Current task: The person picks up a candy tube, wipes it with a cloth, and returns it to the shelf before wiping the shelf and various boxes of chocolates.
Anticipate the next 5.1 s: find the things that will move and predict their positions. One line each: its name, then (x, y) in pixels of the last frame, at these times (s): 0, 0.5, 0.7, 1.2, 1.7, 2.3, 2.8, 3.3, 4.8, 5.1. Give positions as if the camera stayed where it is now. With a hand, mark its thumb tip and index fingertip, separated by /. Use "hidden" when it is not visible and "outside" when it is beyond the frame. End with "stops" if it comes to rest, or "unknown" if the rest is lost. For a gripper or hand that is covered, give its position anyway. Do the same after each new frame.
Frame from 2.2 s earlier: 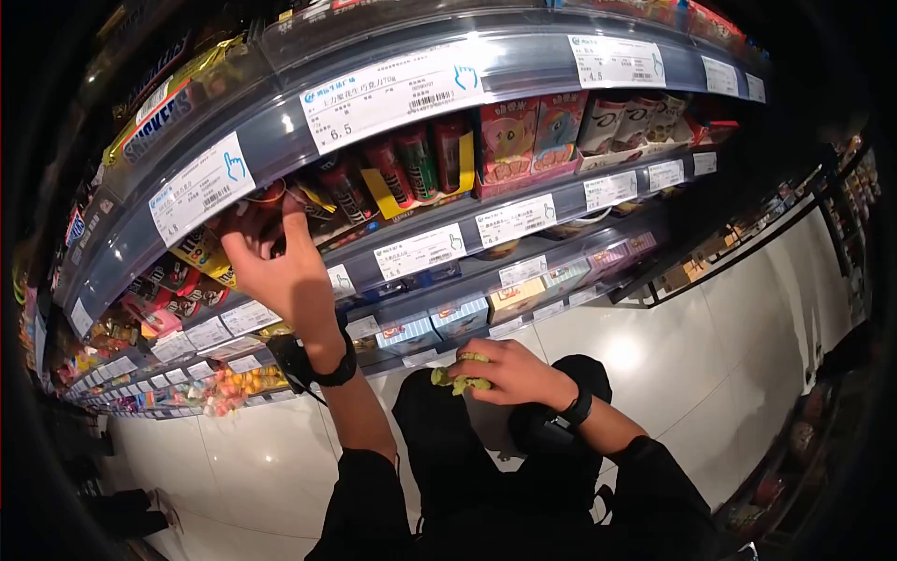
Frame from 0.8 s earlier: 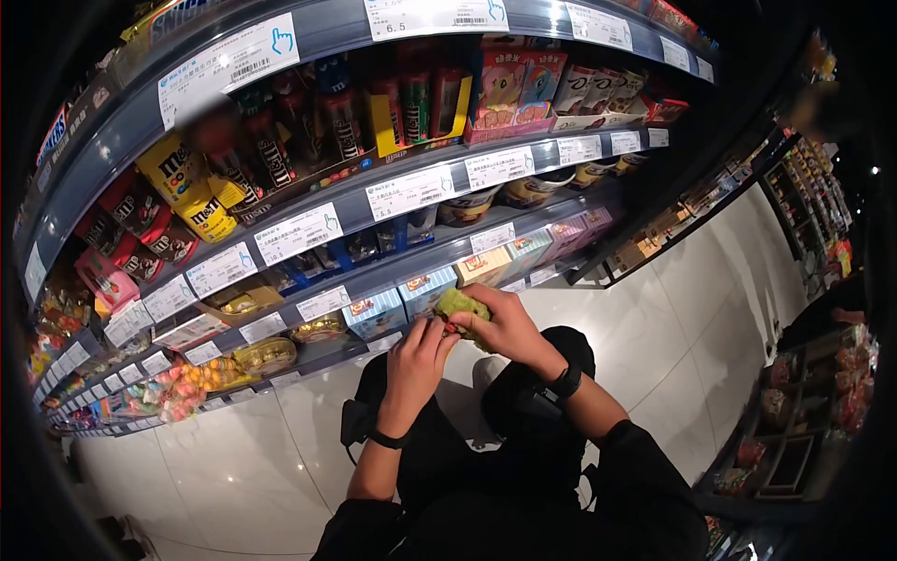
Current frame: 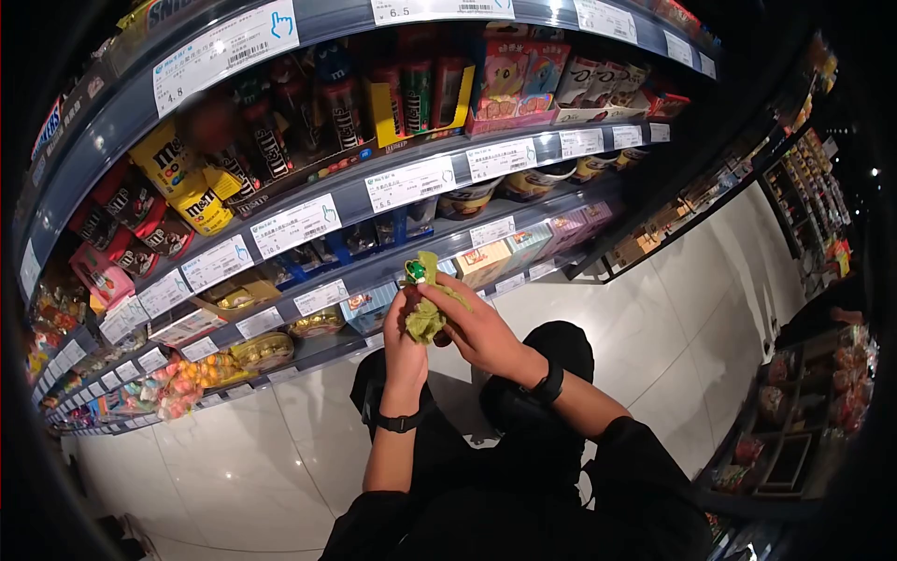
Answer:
green cloth: (425, 311) (448, 313) (448, 316) (462, 334) (436, 330) (435, 324) (442, 325) (441, 325) (435, 333) (435, 334)
M&M's tube with green figure cap: (416, 285) (408, 289) (407, 299) (425, 314) (394, 304) (264, 151) (301, 112) (295, 125) (297, 116) (299, 118)
left hand: (420, 300)/(422, 279) (405, 294)/(422, 271) (432, 298)/(426, 289) (439, 330)/(439, 302) (420, 309)/(401, 292) (320, 139)/(261, 137) (330, 112)/(284, 133) (323, 139)/(280, 157) (336, 141)/(294, 156) (330, 140)/(287, 160)
right hand: (448, 327)/(427, 284) (445, 333)/(449, 286) (449, 341)/(451, 299) (461, 357)/(450, 335) (451, 346)/(446, 313) (450, 335)/(442, 308) (457, 332)/(450, 306) (457, 331)/(450, 306) (451, 339)/(443, 313) (452, 339)/(442, 314)

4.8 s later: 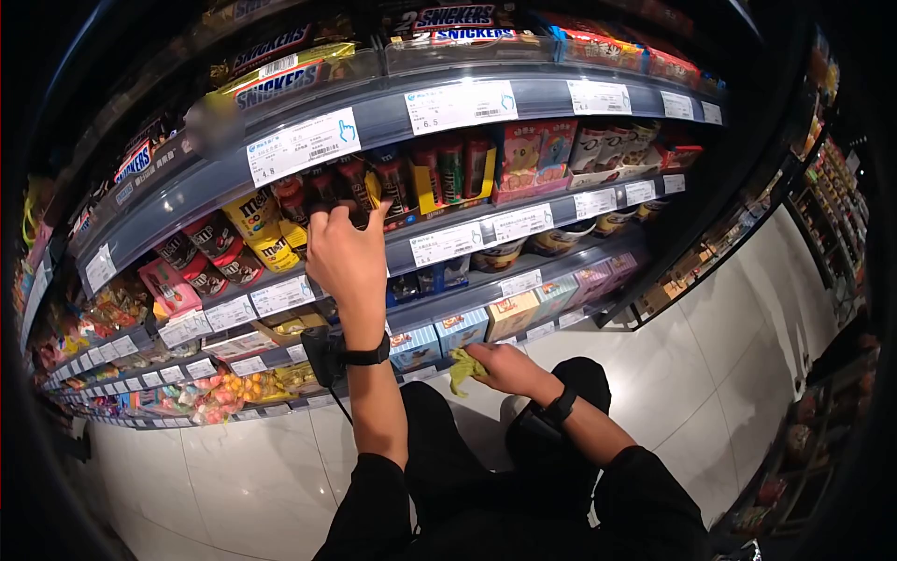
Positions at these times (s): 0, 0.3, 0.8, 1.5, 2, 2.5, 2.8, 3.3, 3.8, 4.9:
green cloth: (464, 369) (464, 369) (463, 368) (468, 367) (467, 367) (483, 329) (461, 338) (448, 346) (468, 361) (468, 377)
red M&M's tube: (425, 177) (425, 177) (425, 177) (437, 163) (463, 187) (461, 361) (445, 357) (431, 336) (448, 334) (445, 354)
left hand: (387, 208)/(354, 217) (383, 206)/(348, 219) (384, 225)/(343, 209) (445, 174)/(430, 190) (480, 196)/(447, 174) (474, 363)/(463, 342) (463, 358)/(455, 339) (419, 333)/(441, 317) (450, 325)/(449, 307) (451, 356)/(443, 336)
right hand: (478, 375)/(472, 352) (478, 375)/(471, 353) (478, 375)/(471, 351) (482, 374)/(476, 351) (482, 375)/(476, 351) (501, 338)/(498, 302) (475, 368)/(455, 349) (463, 382)/(442, 357) (462, 373)/(465, 344) (463, 388)/(464, 356)

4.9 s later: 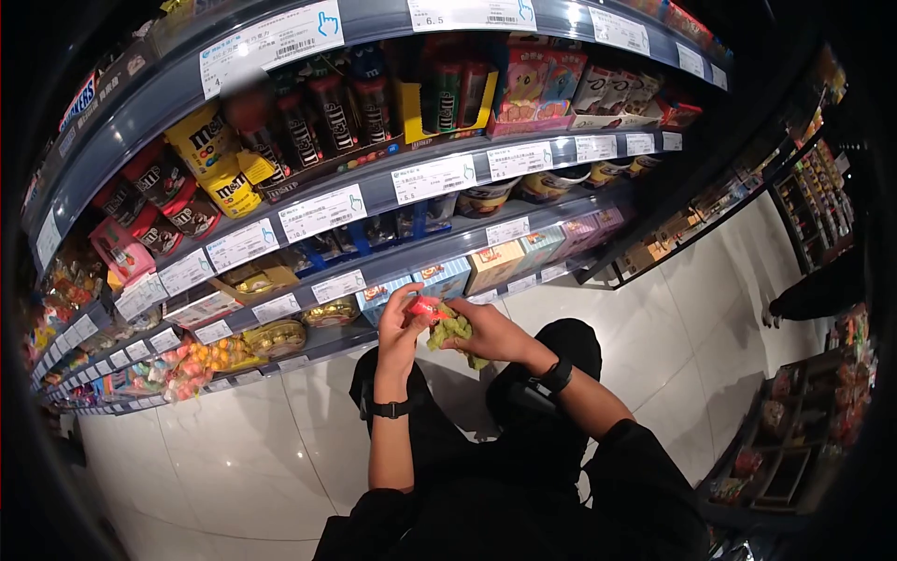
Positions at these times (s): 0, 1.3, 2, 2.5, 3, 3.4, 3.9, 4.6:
green cloth: (453, 334) (497, 293) (479, 279) (486, 282) (484, 285) (480, 290) (471, 295) (462, 299)
red M&M's tube: (428, 309) (490, 227) (433, 89) (418, 90) (419, 89) (412, 99) stops
left hand: (434, 311)/(424, 288) (503, 213)/(502, 179) (452, 97)/(427, 62) (419, 100)/(404, 93) (425, 101)/(408, 97) (422, 96)/(417, 84) (329, 97)/(307, 100) (339, 105)/(344, 75)
right hand: (448, 346)/(448, 310) (500, 299)/(496, 253) (489, 292)/(487, 258) (492, 292)/(491, 263) (490, 295)/(490, 266) (486, 300)/(484, 272) (476, 305)/(476, 277) (469, 310)/(467, 280)

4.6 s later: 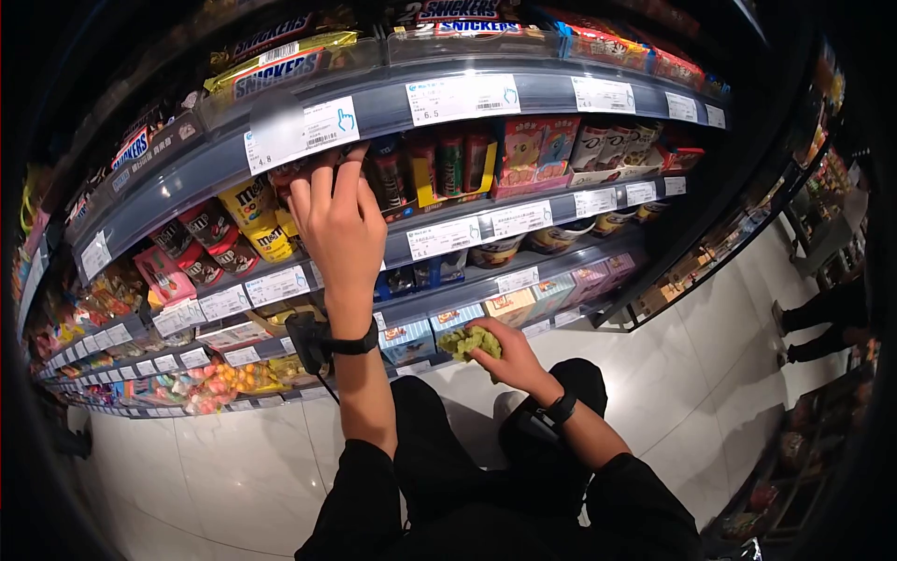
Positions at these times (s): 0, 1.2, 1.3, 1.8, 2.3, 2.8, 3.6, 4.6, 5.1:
green cloth: (469, 342) (464, 348) (465, 350) (464, 351) (460, 351) (459, 350) (443, 393) (433, 398) (431, 396)
left hand: (361, 179)/(364, 153) (318, 540)/(406, 555) outside (264, 421)/(271, 347) (195, 455)/(178, 346) (219, 390)/(233, 347) (281, 324)/(276, 321) (283, 311)/(271, 310) (258, 325)/(252, 326)
right hand: (474, 352)/(474, 325) (469, 358)/(468, 332) (470, 358)/(468, 333) (470, 357)/(468, 333) (467, 359)/(466, 335) (467, 357)/(466, 334) (450, 400)/(442, 375) (444, 405)/(429, 384) (440, 403)/(429, 381)

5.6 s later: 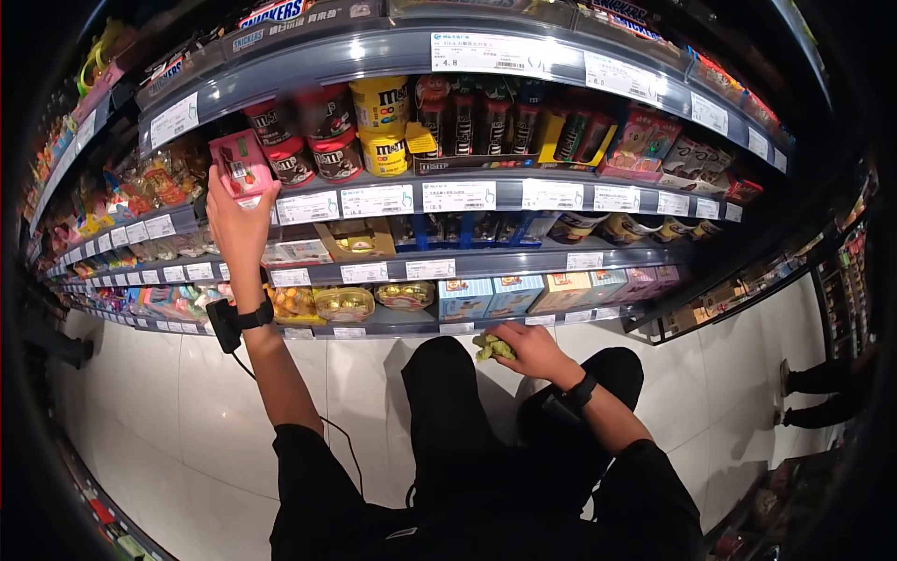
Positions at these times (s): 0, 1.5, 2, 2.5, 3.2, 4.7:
green cloth: (493, 346) (498, 345) (534, 303) (577, 264) (571, 253) (528, 327)
left hand: (279, 182)/(219, 163) (274, 173)/(220, 172) (268, 217)/(242, 213) (483, 260)/(494, 227) (519, 240)/(529, 213) (495, 337)/(507, 329)
right hand: (499, 358)/(495, 334) (503, 355)/(498, 331) (539, 319)/(541, 289) (581, 279)/(587, 244) (570, 271)/(585, 251) (527, 356)/(521, 348)

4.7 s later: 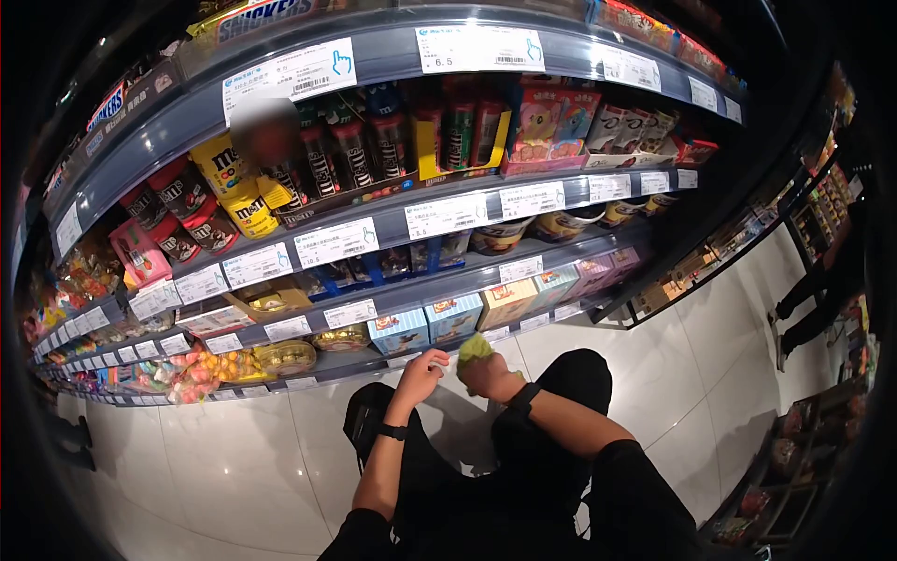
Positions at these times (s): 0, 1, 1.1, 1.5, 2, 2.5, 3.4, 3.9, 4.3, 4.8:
green cloth: (475, 351) (461, 353) (457, 354) (441, 354) (424, 362) (464, 306) (458, 312) (454, 310) stops
left hand: (439, 370)/(450, 358) (461, 383)/(455, 352) (459, 380)/(449, 346) (444, 366)/(444, 358) (433, 368)/(438, 356) (398, 343)/(384, 322) (403, 347)/(397, 316) (402, 348)/(396, 317) stops
right hand: (479, 382)/(472, 374) (463, 384)/(456, 372) (465, 384)/(454, 372) (456, 376)/(433, 358) (449, 373)/(429, 347) (478, 322)/(469, 293) (454, 326)/(445, 301) (466, 312)/(463, 287) (432, 327)/(418, 302) (451, 310)/(458, 294)

